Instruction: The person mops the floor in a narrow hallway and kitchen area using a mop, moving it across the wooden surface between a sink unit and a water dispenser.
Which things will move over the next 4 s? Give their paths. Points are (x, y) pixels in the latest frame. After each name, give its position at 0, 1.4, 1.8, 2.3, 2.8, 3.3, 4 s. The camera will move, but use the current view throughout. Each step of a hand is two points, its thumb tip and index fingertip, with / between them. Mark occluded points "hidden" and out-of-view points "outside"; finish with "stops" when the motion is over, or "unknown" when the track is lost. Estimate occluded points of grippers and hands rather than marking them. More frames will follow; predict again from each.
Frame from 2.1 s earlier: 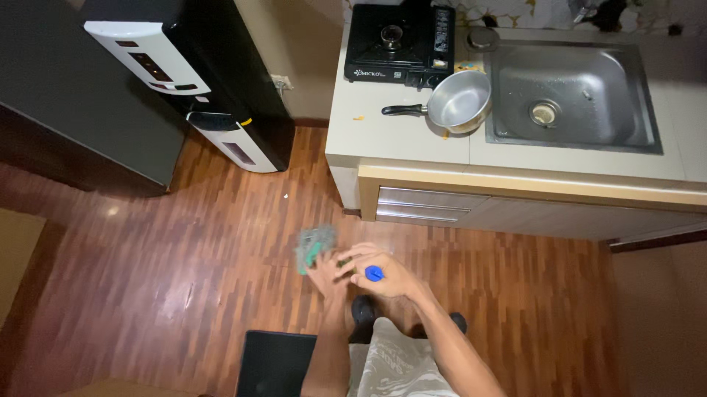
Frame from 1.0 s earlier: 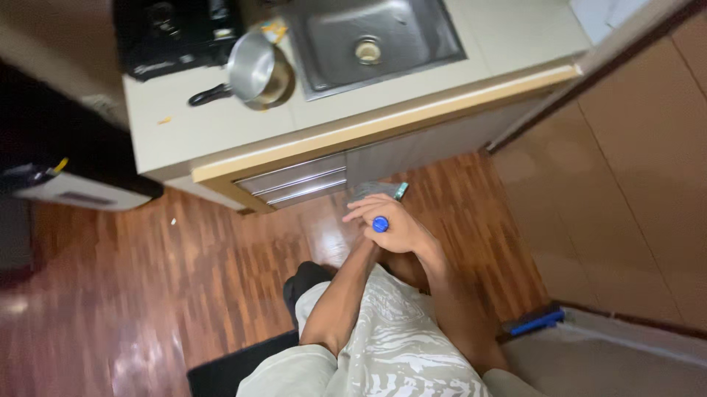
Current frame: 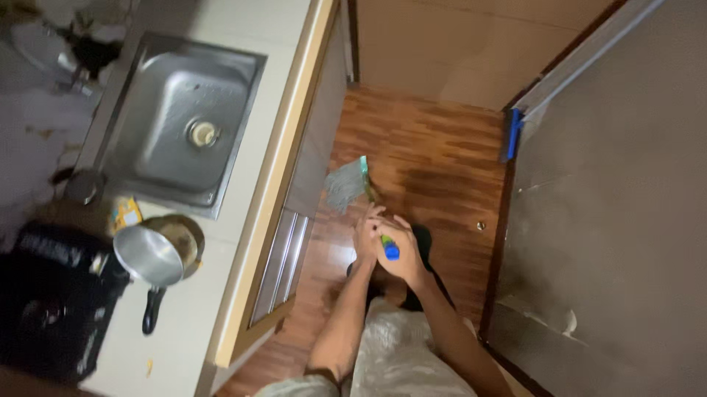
string mop with green handle: (366, 185) (378, 340) (341, 379) outside outside outside outside
left hand: (381, 223)/(381, 208) (387, 369)/(389, 349) outside/(355, 383) outside outside outside outside
right hand: (375, 237)/(376, 234) outside outside outside outside outside outside

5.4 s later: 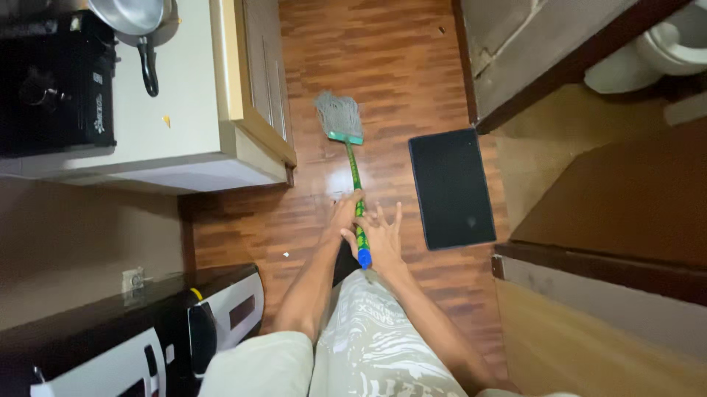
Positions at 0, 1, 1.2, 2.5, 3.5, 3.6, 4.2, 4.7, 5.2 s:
string mop with green handle: (352, 163) (388, 189) (385, 193) (376, 164) (367, 173) (374, 196) (413, 271) (404, 217) (403, 105)
left hand: (359, 196)/(361, 201) (392, 214)/(393, 201) (391, 210)/(391, 198) (378, 205)/(377, 188) (363, 223)/(365, 201) (368, 247)/(371, 222) (403, 310)/(405, 290) (392, 259)/(395, 240) (389, 160)/(396, 140)
right hand: (342, 231)/(354, 221) (394, 228)/(392, 212) (394, 230)/(386, 209) (370, 233)/(372, 215) (340, 245)/(352, 238) (348, 272)/(359, 264) (402, 362)/(409, 348) (391, 299)/(394, 287) (382, 176)/(384, 168)

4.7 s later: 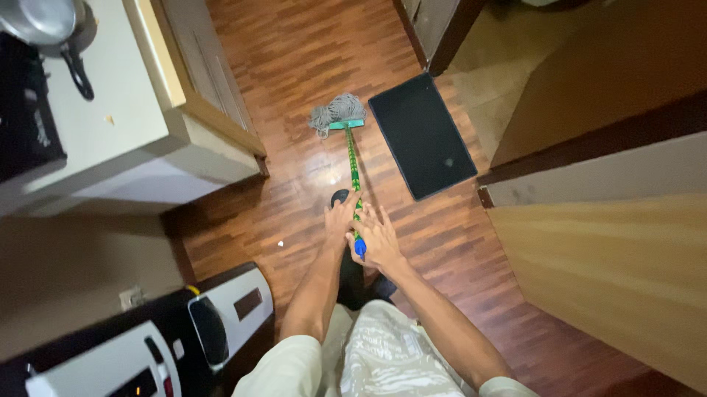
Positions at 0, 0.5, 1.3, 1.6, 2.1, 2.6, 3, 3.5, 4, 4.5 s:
string mop with green handle: (352, 161) (325, 53) (319, 101) (339, 136) (355, 150) (330, 71) (316, 41) (323, 74) (316, 144) (312, 147)
left hand: (359, 210)/(358, 191) (333, 115)/(335, 95) (335, 160)/(334, 140) (358, 192)/(353, 174) (377, 195)/(371, 181) (348, 122)/(345, 103) (332, 99)/(331, 80) (341, 135)/(332, 118) (325, 191)/(328, 174) (314, 195)/(320, 178)
right hand: (349, 237)/(351, 226) (314, 121)/(316, 115) (315, 166)/(319, 157) (339, 215)/(344, 205) (367, 219)/(367, 211) (325, 116)/(327, 111) (304, 98)/(309, 94) (304, 141)/(311, 135) (293, 204)/(300, 199) (282, 206)/(289, 201)

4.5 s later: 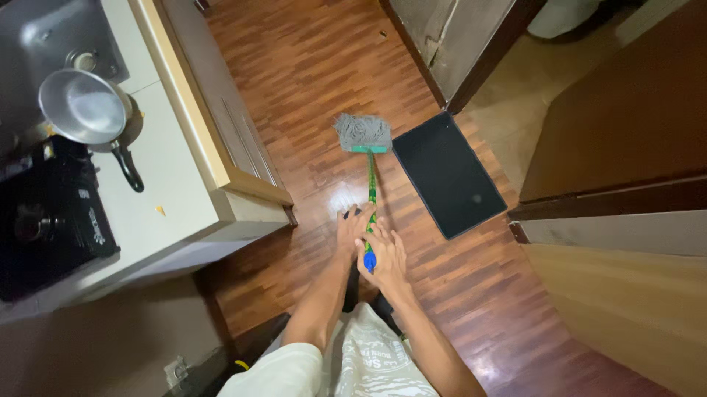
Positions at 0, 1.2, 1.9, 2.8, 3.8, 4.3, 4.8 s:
string mop with green handle: (371, 179) (376, 108) (377, 153) (390, 124) (365, 126) (359, 58) (348, 38)
left hand: (371, 224)/(374, 206) (374, 170)/(375, 151) (383, 201)/(381, 182) (399, 163)/(398, 160) (386, 172)/(383, 158) (376, 114)/(370, 92) (370, 96)/(362, 84)
right hand: (359, 243)/(363, 237) (359, 168)/(367, 163) (369, 216)/(372, 206) (382, 167)/(386, 164) (370, 181)/(369, 170) (357, 112)/(362, 101) (345, 93)/(352, 82)

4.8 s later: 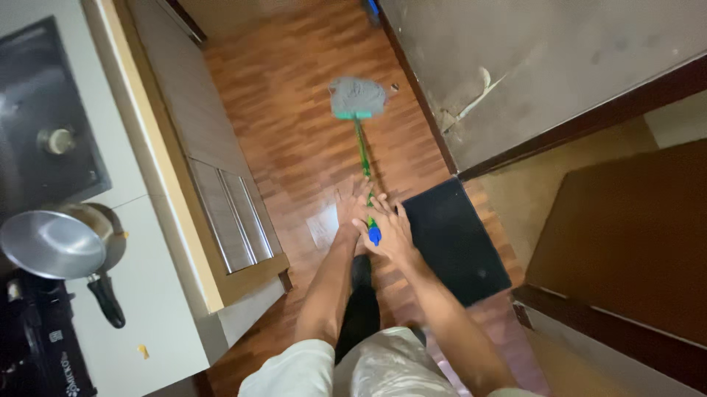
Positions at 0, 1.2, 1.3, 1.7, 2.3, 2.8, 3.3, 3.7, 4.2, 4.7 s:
string mop with green handle: (362, 148) (385, 321) (383, 325) (378, 362) outside outside outside (436, 383) (358, 313) (343, 312)
left hand: (379, 202)/(371, 184) (404, 349)/(398, 330) (403, 355)/(398, 335) (405, 383)/(395, 364) outside outside outside (454, 396)/(444, 378) (385, 342)/(380, 327) (373, 345)/(369, 329)
right hand: (357, 222)/(365, 206) outside/(401, 393) outside/(402, 395) outside outside outside outside outside outside/(385, 382) outside/(368, 379)

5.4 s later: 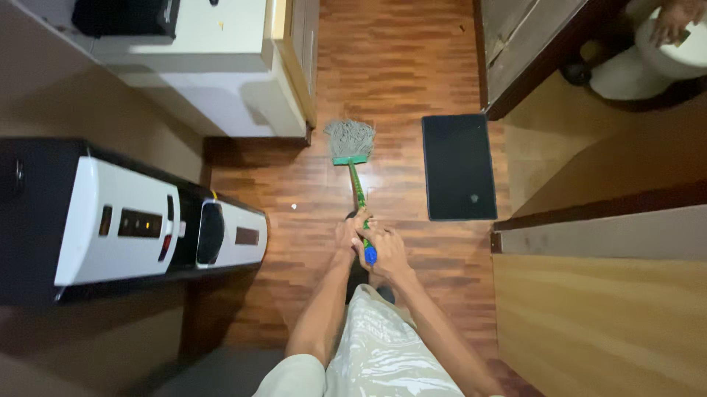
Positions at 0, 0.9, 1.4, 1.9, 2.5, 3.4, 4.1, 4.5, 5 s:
string mop with green handle: (356, 181) (334, 129) (315, 94) (339, 159) (373, 208) (389, 309) (388, 229) (367, 145) (356, 138)
left hand: (372, 224)/(370, 215) (343, 179)/(345, 169) (322, 144)/(328, 134) (349, 203)/(352, 195) (386, 246)/(386, 238) (406, 341)/(402, 331) (403, 264)/(399, 252) (373, 185)/(372, 175) (359, 178)/(363, 171)
right hand: (354, 242)/(359, 231) (325, 186)/(324, 174) (299, 139)/(304, 129) (328, 216)/(333, 208) (371, 267)/(374, 261) (391, 388)/(395, 375) (392, 298)/(393, 280) (358, 202)/(363, 184) (345, 195)/(351, 184)

